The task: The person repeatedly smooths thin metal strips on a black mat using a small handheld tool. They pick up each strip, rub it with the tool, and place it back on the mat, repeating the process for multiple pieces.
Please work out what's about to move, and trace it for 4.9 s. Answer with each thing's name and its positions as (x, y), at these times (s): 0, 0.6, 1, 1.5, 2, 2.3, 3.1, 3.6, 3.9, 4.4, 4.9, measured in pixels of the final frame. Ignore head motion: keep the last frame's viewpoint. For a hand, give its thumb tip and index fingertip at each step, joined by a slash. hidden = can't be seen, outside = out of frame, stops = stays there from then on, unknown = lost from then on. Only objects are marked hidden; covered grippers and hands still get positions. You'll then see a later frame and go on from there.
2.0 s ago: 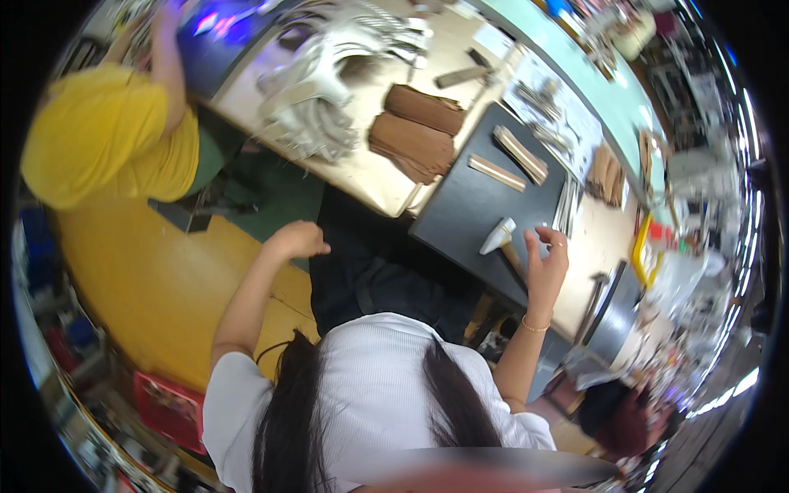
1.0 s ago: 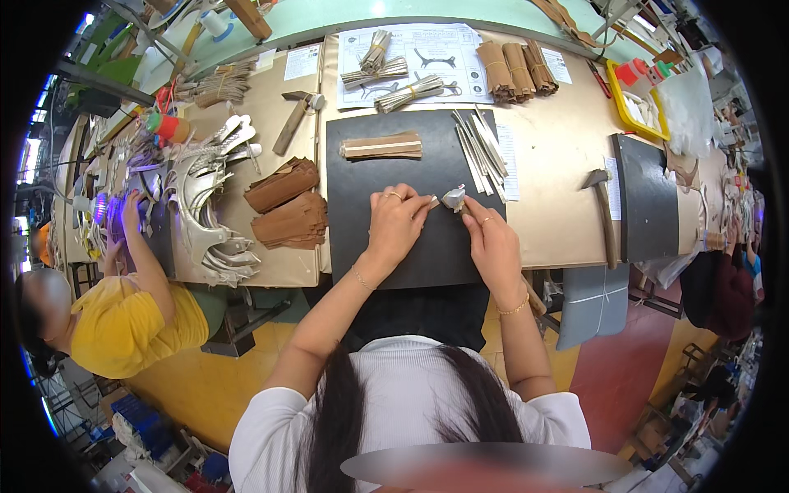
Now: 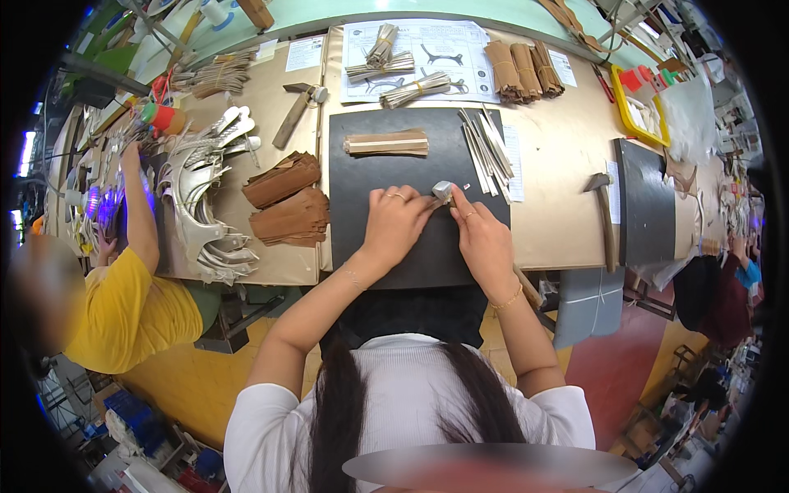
white-headed hammer with wooden handle: (445, 194) (439, 195) (434, 199) (431, 201) (423, 204) (419, 211) (411, 217) (402, 218) (394, 220) (386, 227) (465, 216)
thin tan and silver strip: (425, 205) (420, 209) (414, 213) (413, 216) (410, 219) (409, 222) (404, 226) (404, 226) (412, 216) stops
left hand: (428, 211)/(429, 203) (417, 218)/(419, 211) (415, 216)/(417, 208) (409, 222)/(410, 215) (401, 230)/(405, 221) (395, 234)/(398, 224) (386, 240)/(388, 234) (387, 244)/(385, 238) (384, 245)/(381, 241) (384, 246)/(375, 244) (400, 205)/(399, 195)
right hand: (453, 212)/(453, 187) (449, 213)/(448, 188) (446, 217)/(444, 192) (444, 220)/(442, 195) (434, 227)/(432, 196) (432, 230)/(426, 200) (424, 236)/(416, 206) (415, 240)/(407, 207) (407, 242)/(398, 209) (403, 242)/(391, 212) (473, 235)/(474, 211)

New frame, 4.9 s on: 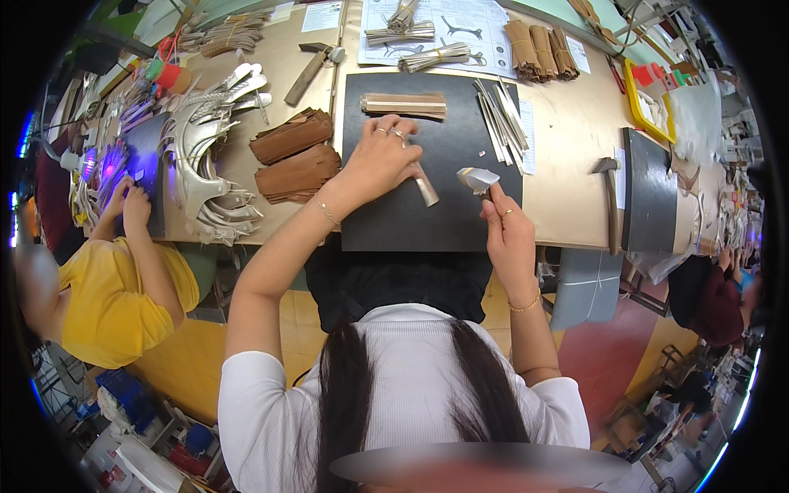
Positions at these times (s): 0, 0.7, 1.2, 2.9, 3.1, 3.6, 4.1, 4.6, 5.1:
white-headed hammer with wooden handle: (480, 182) (461, 179) (466, 180) (455, 174) (455, 168) (446, 171) (438, 176) (435, 181) (429, 185)
left hand: (412, 169)/(411, 159) (434, 181)/(435, 170) (437, 184)/(441, 174) (432, 188)/(437, 183) (426, 187)/(431, 183) (418, 193)/(425, 187) (413, 197)/(420, 189) (406, 203)/(413, 194) (401, 208)/(407, 199)
right hand: (487, 202)/(489, 179) (469, 196)/(470, 170) (472, 198)/(474, 171) (467, 191)/(470, 160) (464, 189)/(464, 159) (455, 194)/(453, 164) (449, 197)/(448, 167) (445, 199)/(442, 169) (441, 205)/(435, 174)

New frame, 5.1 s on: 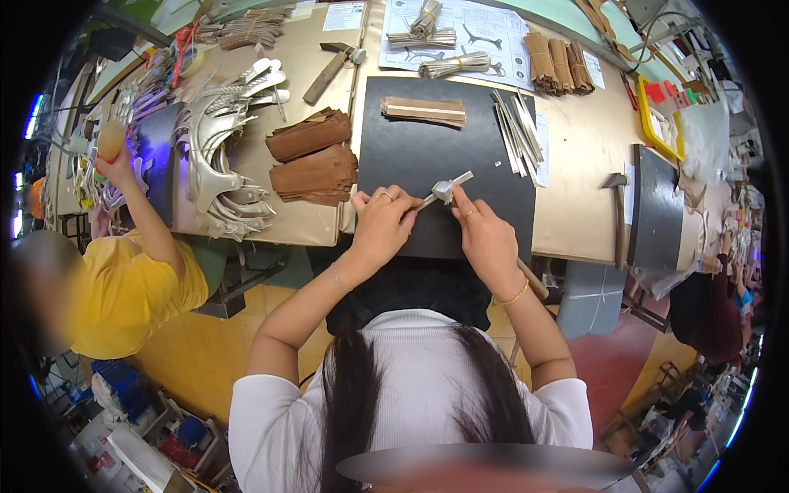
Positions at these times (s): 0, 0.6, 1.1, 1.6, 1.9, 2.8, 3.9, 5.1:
white-headed hammer with wooden handle: (444, 192) (432, 197) (422, 207) (423, 200) (416, 200) (501, 205) (469, 207) (484, 183)
thin tan and silver strip: (432, 198) (442, 192) (441, 193) (441, 199) (441, 198) (475, 187) (506, 152) (506, 152)
thin tan and silver strip: hidden hidden hidden hidden hidden hidden (427, 112) (455, 182)
left hand: (414, 214)/(421, 204) (411, 218)/(411, 214) (409, 222)/(410, 216) (408, 222)/(404, 219) (405, 221)/(399, 221) (468, 234)/(475, 200) (432, 126)/(430, 120) (455, 185)/(460, 177)
right hand: (454, 212)/(451, 181) (444, 220)/(439, 186) (436, 226)/(430, 191) (437, 221)/(430, 188) (427, 224)/(420, 191) (501, 225)/(508, 194) (476, 225)/(478, 196) (492, 202)/(494, 176)

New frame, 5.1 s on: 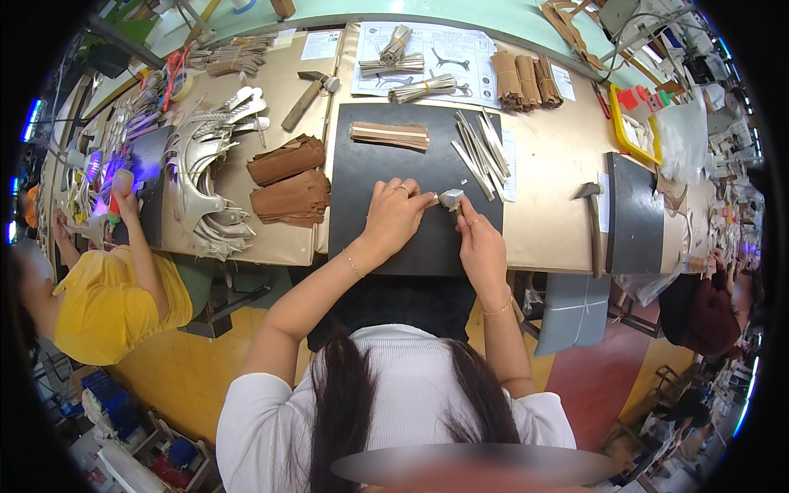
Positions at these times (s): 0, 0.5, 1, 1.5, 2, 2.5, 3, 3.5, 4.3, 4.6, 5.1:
white-headed hammer with wooden handle: (452, 201) (447, 191) (443, 189) (433, 191) (430, 190) (418, 199) (413, 208) (412, 210) (406, 217) (392, 229) (388, 232)
thin tan and silver strip: (425, 202) (421, 200) (423, 204) (418, 205) (412, 209) (406, 215) (402, 219) (397, 222) (397, 227) (404, 217) (404, 217)
left hand: (425, 204)/(430, 197) (423, 208)/(430, 199) (419, 208)/(423, 201) (412, 212)/(417, 204) (403, 219)/(411, 209) (400, 223)/(406, 213) (393, 230)/(398, 220) (387, 235)/(392, 226) (382, 243)/(383, 235) (381, 246)/(381, 241) (380, 251)/(379, 245)
right hand: (461, 219)/(462, 194) (456, 209)/(457, 181) (453, 209)/(453, 181) (444, 211)/(441, 183) (438, 215)/(435, 185) (429, 222)/(424, 193) (427, 228)/(420, 198) (425, 230)/(416, 198) (419, 237)/(411, 206) (409, 244)/(398, 213) (405, 248)/(392, 219)

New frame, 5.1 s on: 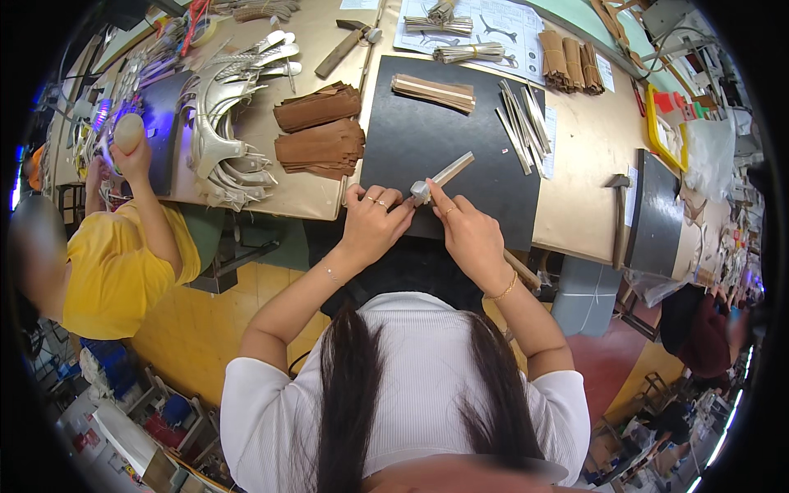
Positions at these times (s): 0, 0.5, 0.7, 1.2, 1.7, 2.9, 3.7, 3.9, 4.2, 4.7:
white-headed hammer with wooden handle: (422, 192) (433, 184) (493, 170) (479, 181) (476, 180) (471, 171) (461, 180) (461, 177) (461, 184) (455, 187)
left hand: (409, 211)/(409, 205) (403, 198)/(413, 189) (424, 196)/(438, 191) (446, 181)/(455, 168) (450, 185)/(456, 173) (443, 187)/(449, 180) (435, 190)/(442, 185) (433, 193)/(440, 187) (427, 192)/(435, 186) (423, 196)/(430, 189)
right hand: (438, 212)/(428, 179) (449, 207)/(443, 170) (493, 195)/(500, 161) (486, 203)/(490, 174) (484, 201)/(487, 175) (479, 192)/(480, 162) (471, 200)/(470, 168) (471, 201)/(471, 168) (470, 206)/(468, 173) (467, 207)/(461, 174)

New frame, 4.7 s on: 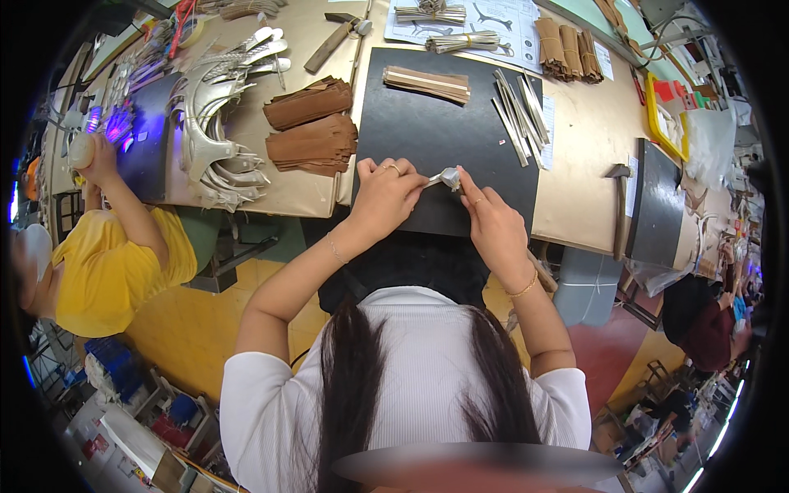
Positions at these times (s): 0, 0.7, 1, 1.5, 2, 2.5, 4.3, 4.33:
white-headed hammer with wooden handle: (451, 180) (439, 186) (434, 179) (424, 191) (420, 194) (417, 195) (463, 179) (469, 178)
thin tan and silver strip: (430, 182) (425, 184) (425, 185) (434, 186) (433, 188) (433, 189) (476, 147) (479, 141)
left hand: (419, 190)/(426, 182) (410, 197)/(417, 189) (406, 200)/(414, 193) (399, 203)/(409, 196) (394, 205)/(399, 199) (391, 210)/(394, 204) (433, 179)/(451, 145) (436, 170)/(456, 139)
right hand: (464, 200)/(458, 167) (452, 207)/(443, 175) (446, 204)/(439, 171) (442, 209)/(432, 176) (435, 213)/(425, 181) (433, 215)/(421, 183) (466, 207)/(473, 169) (470, 206)/(477, 170)

